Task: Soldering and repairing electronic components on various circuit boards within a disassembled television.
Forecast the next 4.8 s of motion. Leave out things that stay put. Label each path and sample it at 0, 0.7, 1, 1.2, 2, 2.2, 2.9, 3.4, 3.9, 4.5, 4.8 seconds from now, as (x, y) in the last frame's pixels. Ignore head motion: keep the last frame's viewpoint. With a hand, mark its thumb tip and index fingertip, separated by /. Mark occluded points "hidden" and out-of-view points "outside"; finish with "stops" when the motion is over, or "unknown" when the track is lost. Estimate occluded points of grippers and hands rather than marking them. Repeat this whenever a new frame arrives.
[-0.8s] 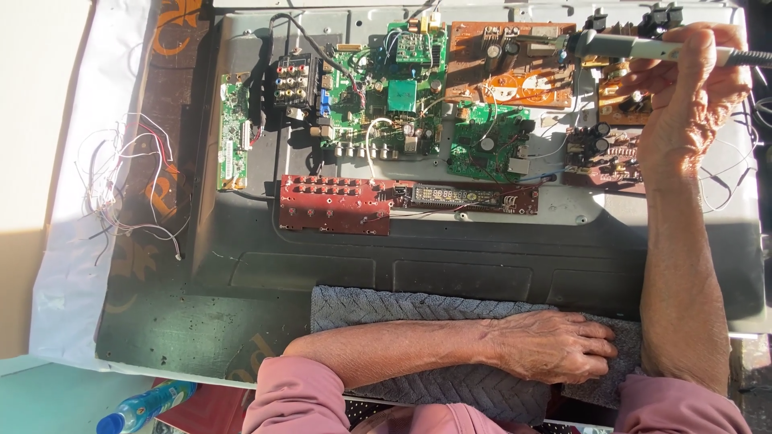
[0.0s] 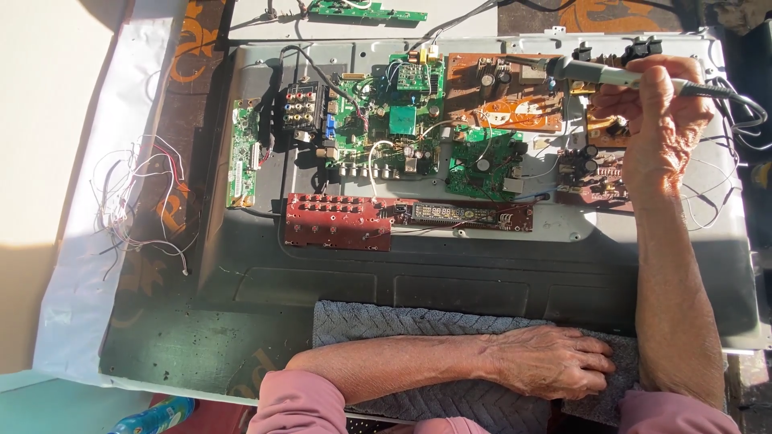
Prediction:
grey soldering iron: (615, 76) (632, 76) (638, 79) (630, 85) (580, 106) (577, 108) (539, 121) (530, 130) (521, 132) (517, 134) (513, 134)
left hand: (595, 390)/(594, 385) (596, 391)/(592, 386) (600, 394)/(598, 388) (613, 391)/(592, 387) (632, 393)/(614, 383) (639, 395)/(621, 380) (639, 398)/(624, 380) (632, 388)/(617, 380) (628, 379)/(616, 381) stops
right hand: (650, 69)/(637, 69) (683, 67)/(659, 73) (693, 67)/(664, 76) (689, 67)/(657, 85) (624, 80)/(607, 98) (619, 81)/(604, 103) (581, 106)/(570, 111) (567, 118)/(562, 123) (555, 125)/(544, 130) (550, 126)/(543, 130) (548, 126)/(539, 127)

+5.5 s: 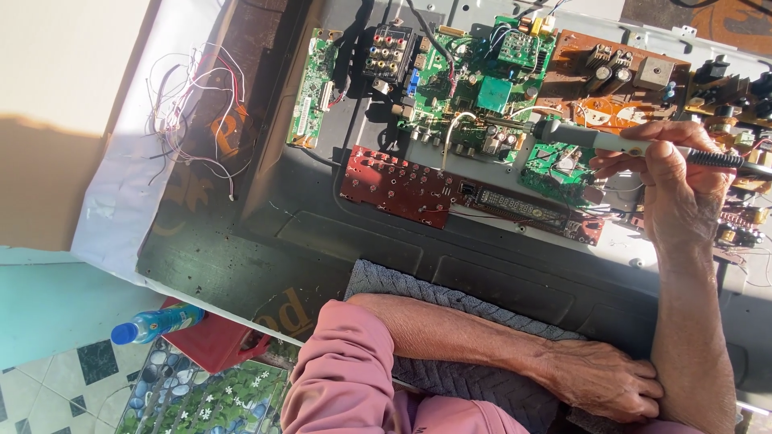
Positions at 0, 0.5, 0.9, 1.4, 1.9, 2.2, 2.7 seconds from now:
grey soldering iron: (608, 141) (606, 140) (607, 141) (605, 140) (611, 140) (594, 148) (583, 152)
right hand: (653, 147)/(638, 138) (653, 144)/(640, 140) (655, 143)/(639, 136) (654, 142)/(638, 136) (667, 143)/(652, 142) (641, 155)/(630, 150) (624, 162)/(616, 152)

